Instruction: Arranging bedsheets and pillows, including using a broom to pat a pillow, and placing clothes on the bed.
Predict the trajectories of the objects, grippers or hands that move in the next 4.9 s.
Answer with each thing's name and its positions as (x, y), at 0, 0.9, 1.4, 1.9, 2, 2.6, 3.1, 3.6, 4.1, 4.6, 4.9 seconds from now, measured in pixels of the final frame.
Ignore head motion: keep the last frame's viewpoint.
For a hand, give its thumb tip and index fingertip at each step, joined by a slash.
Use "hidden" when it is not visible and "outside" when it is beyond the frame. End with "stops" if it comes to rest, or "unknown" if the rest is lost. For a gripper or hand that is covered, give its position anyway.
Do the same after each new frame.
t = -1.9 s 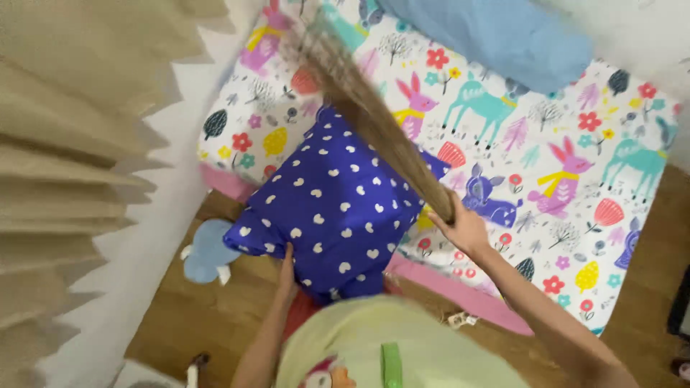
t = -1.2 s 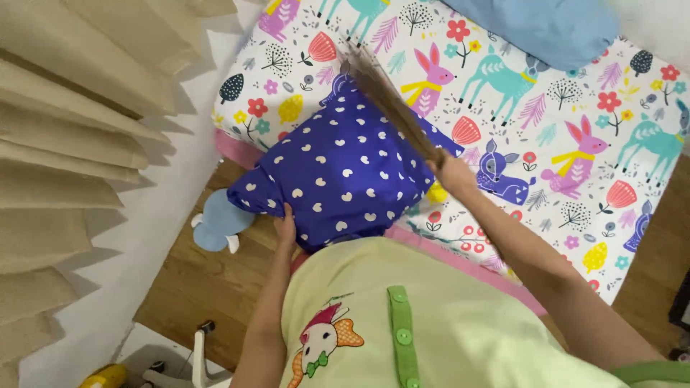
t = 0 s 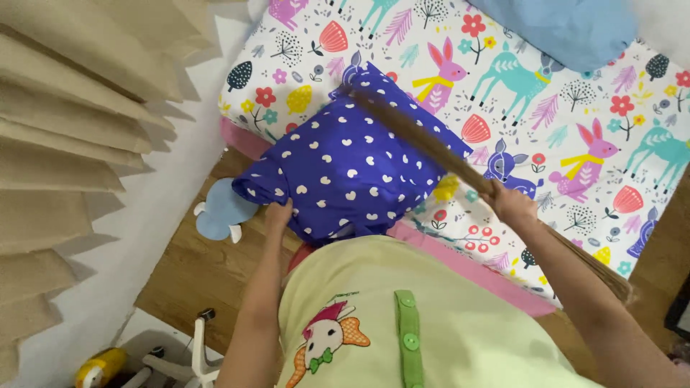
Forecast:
blue pillow with white hearts: (354, 162) (351, 161) (352, 157) (346, 161) (351, 158) (351, 163) (350, 166) (351, 164) (350, 165) (343, 149) (342, 126)
brown stick broom: (474, 181) (517, 171) (419, 206) (417, 170) (390, 220) (473, 158) (457, 165) (414, 182) (496, 180) (391, 212) (517, 198)
left hand: (292, 196)/(282, 206) (292, 202)/(283, 208) (291, 201)/(283, 203) (290, 201)/(282, 210) (291, 199)/(284, 207) (292, 201)/(285, 211) (291, 201)/(282, 210) (291, 201)/(284, 211) (291, 202)/(284, 210) (277, 177)/(277, 175) (293, 106)/(290, 105)
right hand: (476, 192)/(490, 181) (501, 173)/(513, 182) (454, 221)/(449, 203) (447, 206)/(451, 192) (440, 229)/(434, 210) (473, 187)/(486, 177) (474, 196)/(487, 188) (435, 208)/(441, 198) (488, 189)/(499, 190) (457, 238)/(448, 217) (517, 230)/(533, 233)

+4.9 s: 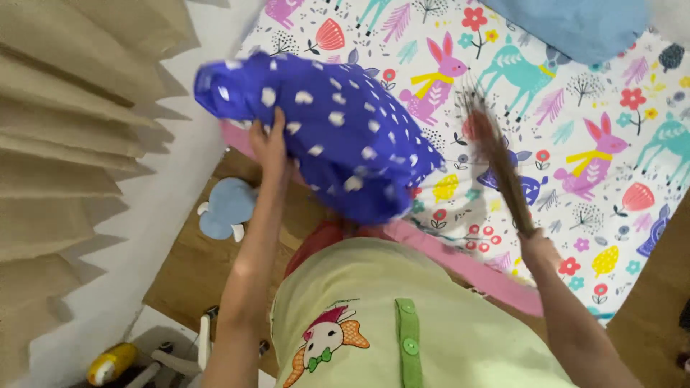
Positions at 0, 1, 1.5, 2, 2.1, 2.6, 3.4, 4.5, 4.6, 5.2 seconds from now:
blue pillow with white hearts: (329, 129) (383, 67) (386, 65) (387, 72) (387, 67) (384, 107) (331, 6) outside stops
brown stick broom: (515, 199) (496, 167) (527, 176) (510, 147) stops
left hand: (278, 110)/(276, 109) (386, 105)/(379, 78) (334, 70)/(313, 56) (335, 68)/(310, 64) (338, 67)/(315, 66) (351, 91)/(333, 87) outside (260, 110)/(250, 94) (259, 124)/(243, 113) (242, 198)/(247, 206)
right hand: (513, 232)/(531, 235) (500, 192)/(514, 191) (524, 221)/(536, 221) (483, 146)/(495, 139) (462, 124)/(469, 121) (420, 147)/(417, 156) (352, 59)/(342, 57) (283, 89)/(288, 80) (280, 93)/(285, 84) (238, 165)/(237, 160)

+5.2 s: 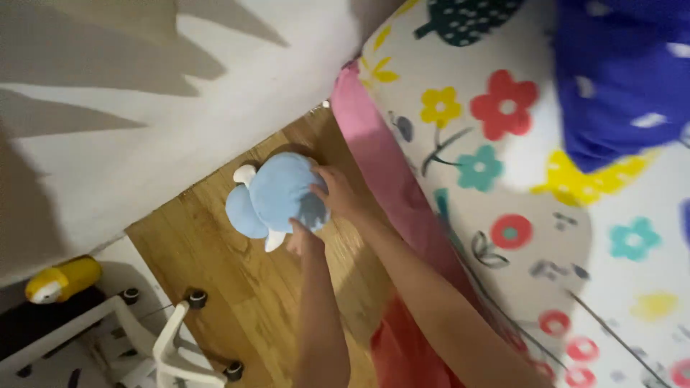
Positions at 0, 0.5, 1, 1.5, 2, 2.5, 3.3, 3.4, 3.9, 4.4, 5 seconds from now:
blue pillow with white hearts: (631, 70) (631, 70) (631, 70) (631, 70) (631, 70) (631, 70) (631, 70) (631, 70) outside hidden outside
blue and white penguin plush: (278, 197) (309, 164) (350, 198) hidden hidden hidden outside outside (674, 116) outside outside
left hand: (291, 215)/(294, 221) (318, 190)/(330, 182) (367, 269)/(370, 257) unknown
right hand: (311, 184)/(314, 169) (320, 162)/(340, 136) (421, 249)/(473, 194) unknown

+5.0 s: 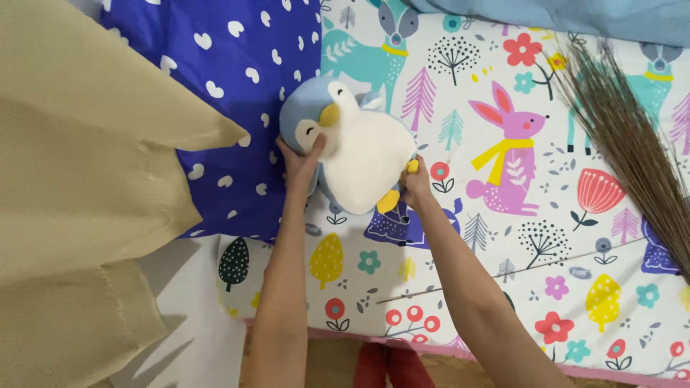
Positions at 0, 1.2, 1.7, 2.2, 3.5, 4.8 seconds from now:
brown stick broom: (641, 162) (641, 162) outside outside (676, 206) outside
blue and white penguin plush: (350, 145) (299, 131) stops
single thin broom twig: (501, 275) (501, 275) (501, 275) (501, 275) (658, 249) (687, 221)
left hand: (323, 140)/(286, 132) (539, 243)/(512, 209) (680, 330)/(658, 296) (633, 326)/(626, 308) (677, 274)/(667, 269) (642, 244)/(641, 232)
right hand: (399, 174)/(407, 151) (679, 245)/outside outside outside (684, 260)/(659, 259) outside

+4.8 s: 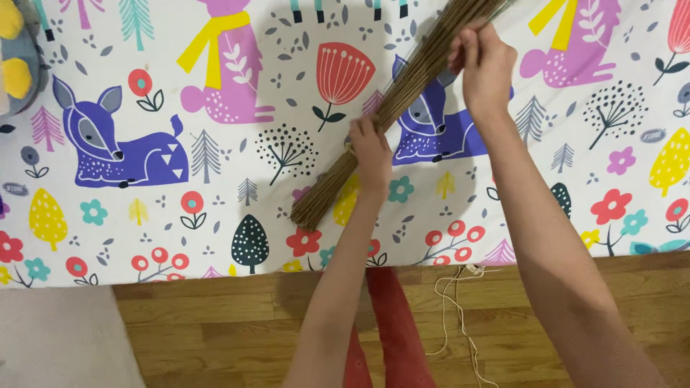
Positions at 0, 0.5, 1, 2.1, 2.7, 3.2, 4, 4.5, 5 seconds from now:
brown stick broom: (415, 78) (424, 80) (427, 84) (423, 85) (422, 81) (484, 29) hidden hidden hidden
single thin broom twig: (415, 92) (401, 112) (389, 131) (392, 123) hidden hidden hidden hidden hidden
left hand: (380, 129)/(374, 114) (382, 148)/(370, 124) (378, 154)/(366, 132) (235, 246)/(243, 245) (286, 206)/(288, 206) (311, 190)/(312, 182) (610, 179)/(498, 107) (502, 285)/(450, 210) unknown
right hand: (465, 28)/(456, 43) (410, 81)/(404, 94) (410, 96)/(404, 106) (439, 73)/(442, 81) (408, 90)/(429, 89) (432, 61)/(464, 38) (382, 256)/(482, 153) outside unknown

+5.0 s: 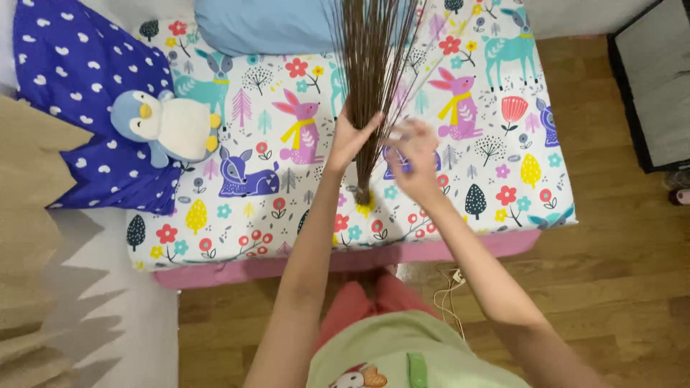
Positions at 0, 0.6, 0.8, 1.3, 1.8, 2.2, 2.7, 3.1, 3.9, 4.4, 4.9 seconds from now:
brown stick broom: (370, 92) (403, 112) (407, 109) (405, 111) (489, 142) (659, 201) (594, 87) (399, 171) (518, 141) (388, 182) (452, 155)
left hand: (381, 114)/(368, 95) (412, 138)/(393, 100) (423, 133)/(373, 90) (419, 126)/(411, 124) (501, 170)/(494, 122) (650, 216)/(657, 178) (609, 95)/(583, 82) (361, 141)/(351, 142) (358, 204)/(345, 197) (350, 226)/(335, 216) (328, 223)/(322, 220)
right hand: (393, 152)/(391, 137) (377, 139)/(377, 126) (378, 135)/(380, 127) (372, 150)/(375, 137) (461, 147)/(467, 141) (595, 194)/(596, 186) (542, 195)/(581, 162) (455, 214)/(459, 198) (498, 169)/(509, 173) (418, 194)/(418, 188) (456, 183)/(460, 176)

